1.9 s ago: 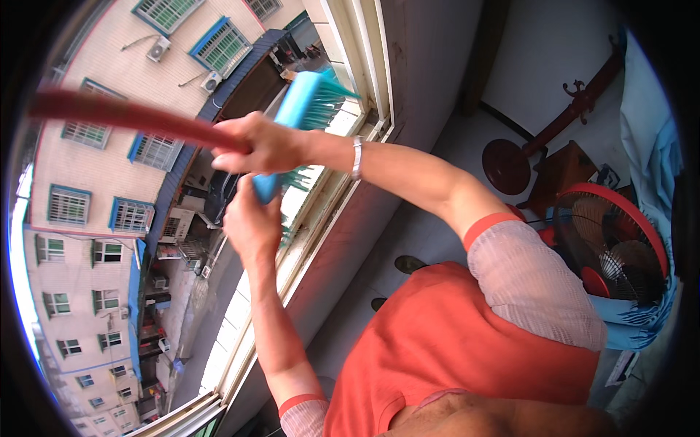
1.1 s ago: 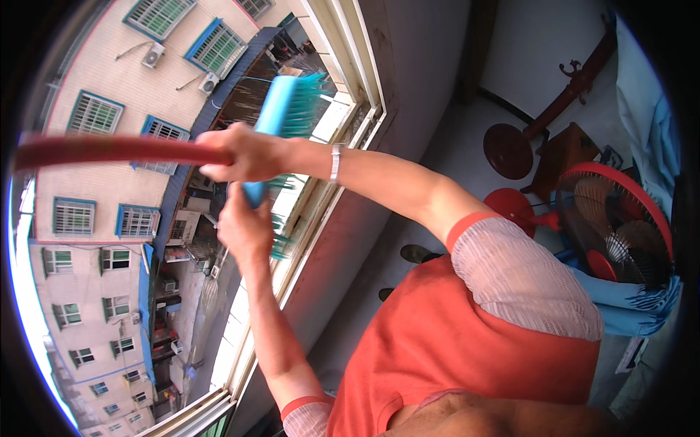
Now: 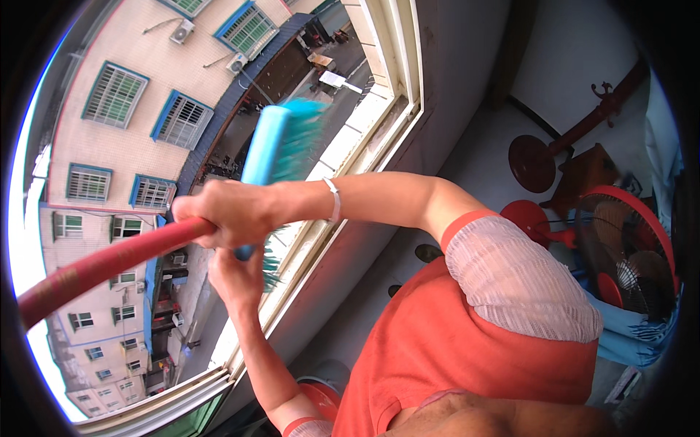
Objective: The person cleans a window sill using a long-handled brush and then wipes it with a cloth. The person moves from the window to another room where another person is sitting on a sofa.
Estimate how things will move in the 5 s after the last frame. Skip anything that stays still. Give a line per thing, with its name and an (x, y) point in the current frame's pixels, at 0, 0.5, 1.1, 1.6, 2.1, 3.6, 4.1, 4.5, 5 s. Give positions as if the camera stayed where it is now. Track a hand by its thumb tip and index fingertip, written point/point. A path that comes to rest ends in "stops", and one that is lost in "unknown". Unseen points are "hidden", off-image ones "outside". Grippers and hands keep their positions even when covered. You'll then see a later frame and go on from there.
blue broom with red handle: (260, 169) (346, 105) (368, 123) (253, 154) (343, 106) (244, 296) (301, 242) (344, 121) (224, 314)
left hand: (260, 240)/(239, 236) (322, 172)/(301, 160) (341, 189)/(322, 176) (258, 221)/(233, 218) (322, 171)/(299, 158) (245, 344)/(229, 343) (320, 240)/(295, 241) (370, 122)/(337, 116) (248, 302)/(230, 304)
right hand: (200, 242)/(190, 228) (280, 131)/(273, 121) (305, 150)/(298, 138) (207, 228)/(194, 215) (277, 131)/(271, 122) (208, 363)/(206, 355) (267, 246)/(271, 244) (276, 128)/(279, 115) (199, 347)/(200, 339)

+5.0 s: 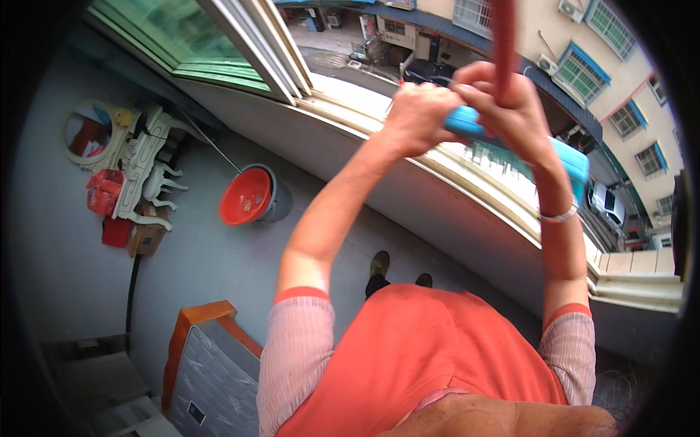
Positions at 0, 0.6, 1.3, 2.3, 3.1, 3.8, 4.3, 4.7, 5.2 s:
blue broom with red handle: (472, 122) (471, 140) (642, 254) (611, 256) (602, 220) (589, 169) (497, 141) (460, 160) (477, 153)
left hand: (464, 143)/(454, 118) (409, 149)/(402, 128) (597, 253)/(599, 232) (547, 218)/(564, 202) (558, 197)/(579, 180) (531, 145)/(552, 123) (474, 136)/(491, 118) (436, 154)/(457, 139) (436, 148)/(458, 131)
right hand: (459, 90)/(456, 89) (394, 109)/(399, 105) (606, 206)/(610, 204) (599, 214)/(601, 203) (654, 175)/(651, 170) (649, 141)/(640, 145) (507, 82)/(510, 82) (465, 99)/(472, 100) (475, 71)/(482, 75)

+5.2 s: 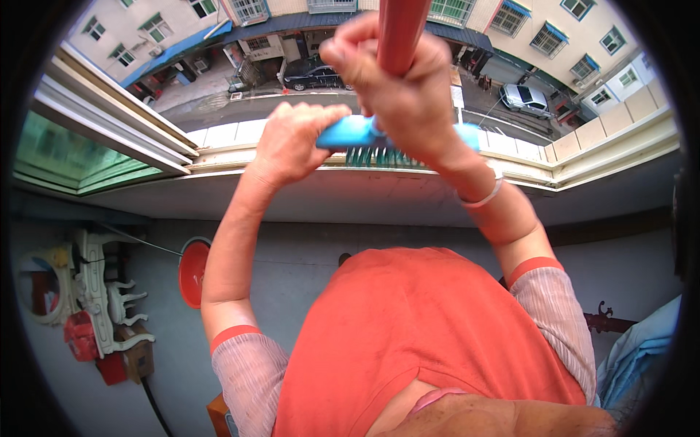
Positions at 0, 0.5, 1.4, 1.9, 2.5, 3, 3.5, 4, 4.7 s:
blue broom with red handle: (370, 131) (411, 100) (529, 138) (544, 154) (543, 156) (519, 92) (413, 111) (211, 140) (198, 135)
left hand: (331, 145)/(343, 117) (362, 112)/(368, 82) (480, 135)/(495, 118) (494, 156)/(506, 137) (493, 155)/(504, 133) (456, 102)/(463, 70) (341, 199)/(302, 190) (300, 308)/(291, 305) (271, 317)/(265, 314)
right hand: (319, 56)/(331, 55) (377, 22)/(378, 26) (559, 97)/(558, 98) (581, 118)/(580, 118) (578, 116)/(578, 115) (565, 31)/(554, 23) (422, 30)/(397, 11) (164, 111)/(168, 107) (154, 109)/(162, 103)

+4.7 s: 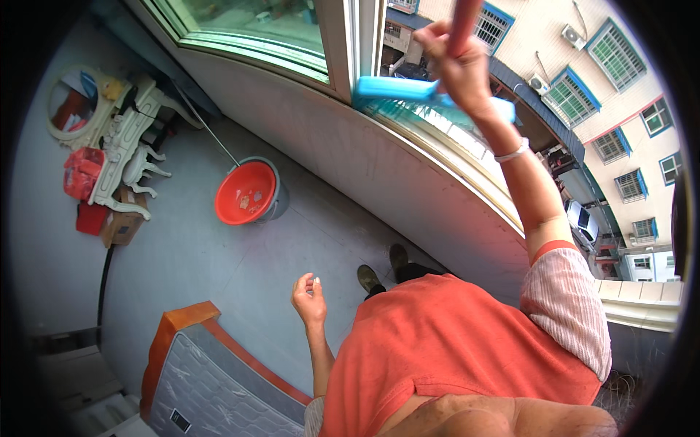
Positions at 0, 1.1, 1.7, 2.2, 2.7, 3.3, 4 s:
blue broom with red handle: (435, 95) (431, 94) (426, 120) (365, 115) (311, 94) (443, 129) (480, 152)
left hand: (315, 280)/(310, 273) (338, 269)/(332, 265) (347, 245)/(342, 240) (337, 271)/(332, 266) (318, 295)/(313, 293) (321, 288)/(317, 284) (326, 291)/(322, 288)
right hand: (417, 36)/(420, 39) (418, 30)/(422, 37) (365, 31)/(390, 58) (298, 85)/(328, 87) (239, 63)/(266, 64) (400, 23)/(426, 40) (438, 74)/(459, 84)

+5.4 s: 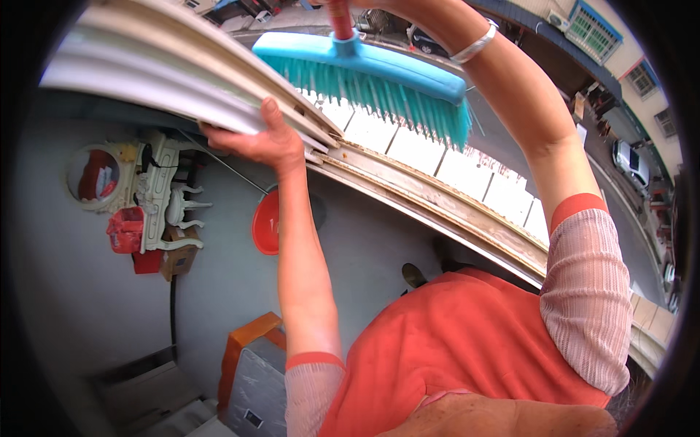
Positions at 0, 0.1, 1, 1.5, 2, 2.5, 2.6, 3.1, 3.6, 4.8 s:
blue broom with red handle: (350, 59) (343, 60) (411, 67) (414, 110) (373, 244) (314, 206) (338, 214) (355, 260) (387, 256) (467, 259)
left hand: (268, 96)/(202, 118) (264, 102)/(204, 117) (239, 125)/(196, 136) (250, 116)/(204, 128) (323, 195)/(283, 186) (389, 294)/(384, 291) (392, 297)/(387, 295) (384, 310)/(382, 310) stops
right hand: outside outside outside/(362, 0) (361, 30)/(372, 43) (302, 114)/(330, 116) (215, 201)/(224, 185) (250, 210)/(262, 191) (262, 184)/(299, 171) (290, 191)/(326, 173) (395, 139)/(431, 143)

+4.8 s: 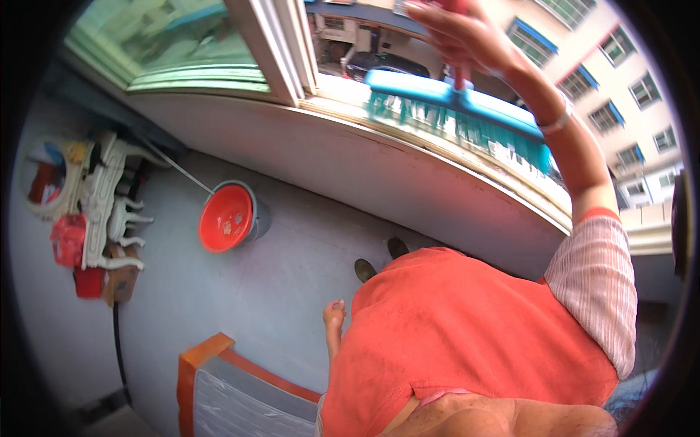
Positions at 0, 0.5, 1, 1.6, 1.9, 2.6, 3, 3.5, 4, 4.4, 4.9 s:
blue broom with red handle: (458, 98) (531, 175) (626, 233) (616, 248) (610, 253) (615, 269) (597, 253) (587, 180) (586, 208) (594, 157) (555, 156)
left hand: (343, 300)/(340, 300) (340, 295)/(336, 295) (371, 280)/(367, 280) (409, 221)/(409, 208) (445, 128)/(436, 114) (434, 133)/(419, 126) (431, 136)/(418, 130) (435, 136)/(423, 128) (438, 139)/(427, 133) (441, 137)/(432, 120) (423, 119)/(426, 98)
right hand: (409, 5)/(423, 19) (517, 118)/(522, 130) (621, 177)/(621, 177) (634, 178)/(636, 192) (621, 195)/(620, 204) (649, 204)/(645, 213) (638, 198)/(636, 207) (649, 150)/(649, 153) (611, 158)/(612, 162) (643, 136)/(641, 143) (561, 81)/(572, 82)

